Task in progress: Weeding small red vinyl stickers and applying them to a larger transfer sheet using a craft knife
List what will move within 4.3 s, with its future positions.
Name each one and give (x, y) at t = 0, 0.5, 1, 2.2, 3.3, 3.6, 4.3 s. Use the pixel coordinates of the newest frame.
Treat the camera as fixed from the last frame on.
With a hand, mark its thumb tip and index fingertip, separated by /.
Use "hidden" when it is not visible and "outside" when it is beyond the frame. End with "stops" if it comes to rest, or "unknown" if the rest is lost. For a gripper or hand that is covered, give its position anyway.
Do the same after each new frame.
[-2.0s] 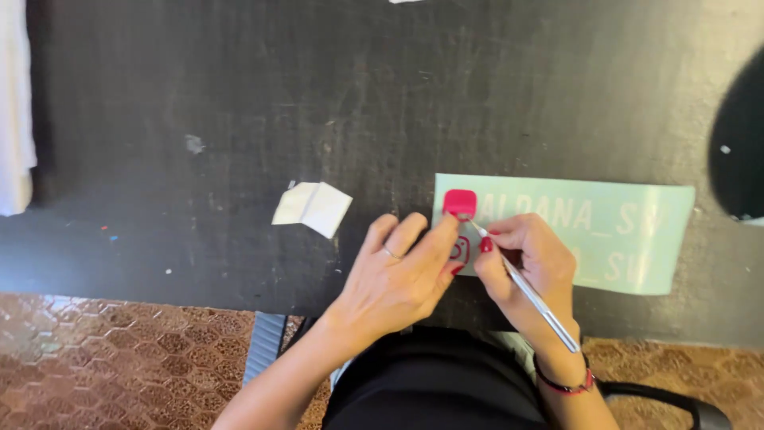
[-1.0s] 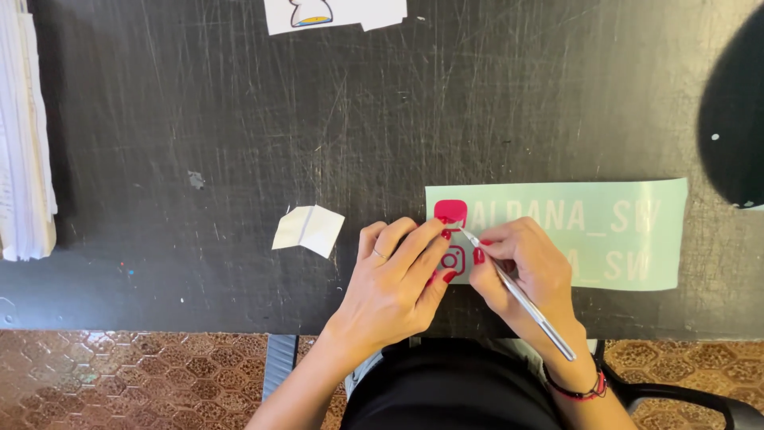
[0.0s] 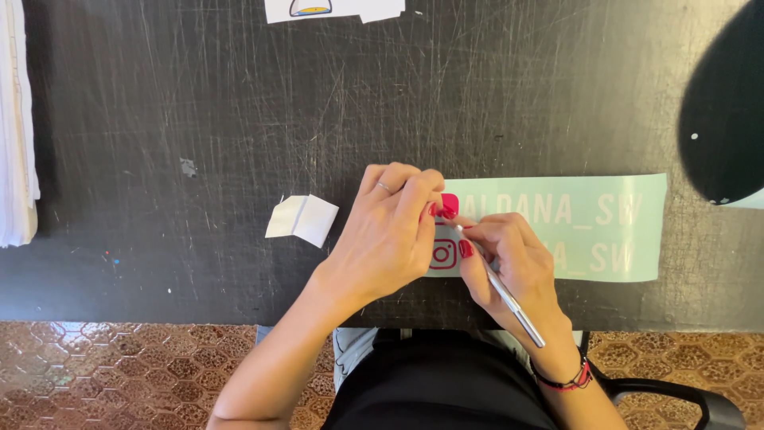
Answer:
silver craft knife: (498, 284) (492, 283) (529, 272) (507, 271) (496, 262) (496, 263) (503, 266)
left hand: (425, 198)/(439, 198) (435, 192)/(445, 184) (444, 199)/(444, 203) (434, 188)/(429, 201) (429, 187)/(429, 203) (425, 186)/(425, 200) (431, 185)/(429, 198)
right hand: (463, 238)/(470, 234) (460, 239)/(465, 233) (486, 231)/(494, 230) (476, 224)/(487, 230) (471, 225)/(479, 233) stops

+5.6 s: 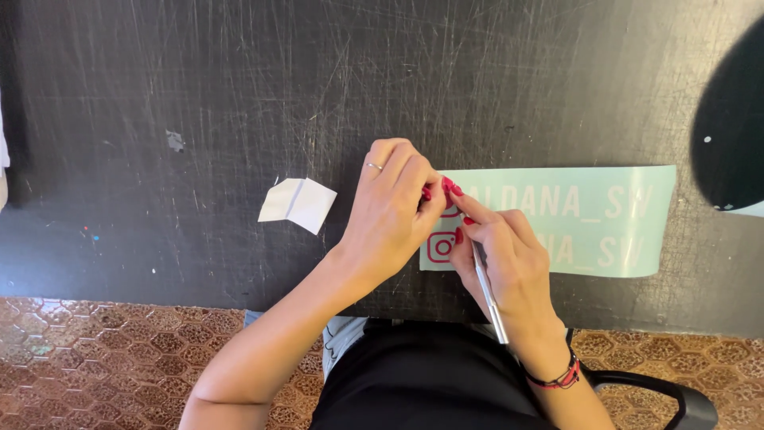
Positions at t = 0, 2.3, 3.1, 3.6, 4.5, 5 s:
silver craft knife: (485, 281) (523, 256) (484, 274) (486, 268) (505, 270) (531, 283)
mint green lettered sticker sheet: (546, 221) (540, 217) (541, 219) (540, 220) (540, 219) (573, 228)
red vinyl scrap: (448, 186) hidden (441, 309) (441, 309) (421, 251) (401, 249)
right hand: (472, 228)/(472, 241) (501, 230)/(484, 209) (462, 235)/(467, 245) (463, 235)/(465, 239) (467, 243)/(461, 237) (492, 262)/(483, 265)

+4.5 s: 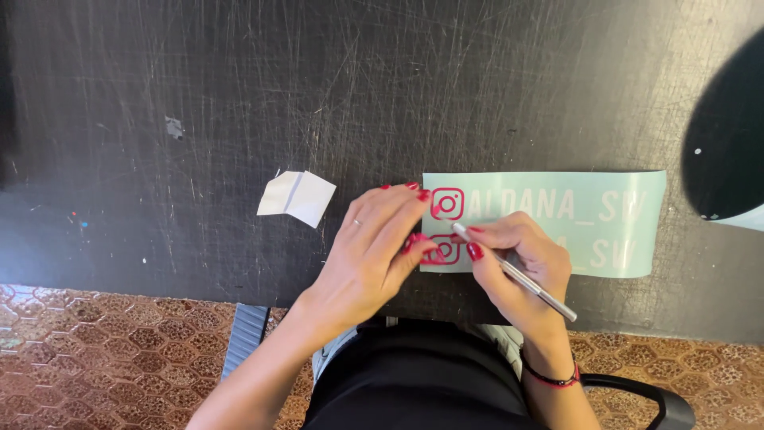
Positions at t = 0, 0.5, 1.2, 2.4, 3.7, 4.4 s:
silver craft knife: (511, 270) (540, 283) (512, 340) (581, 342) outside outside
mint green lettered sticker sheet: (543, 222) (575, 232) stops
red vinyl scrap: (430, 248) (413, 245) (446, 322) (543, 285) outside outside
left hand: (431, 244)/(424, 203) (414, 239)/(384, 192) (460, 335)/(432, 255) (308, 202)/(264, 175) (293, 251)/(332, 206) (260, 230)/(291, 259)
right hand: (474, 243)/(469, 236) (503, 261)/(492, 264) (449, 351)/(473, 343) (532, 295)/(566, 308) outside outside

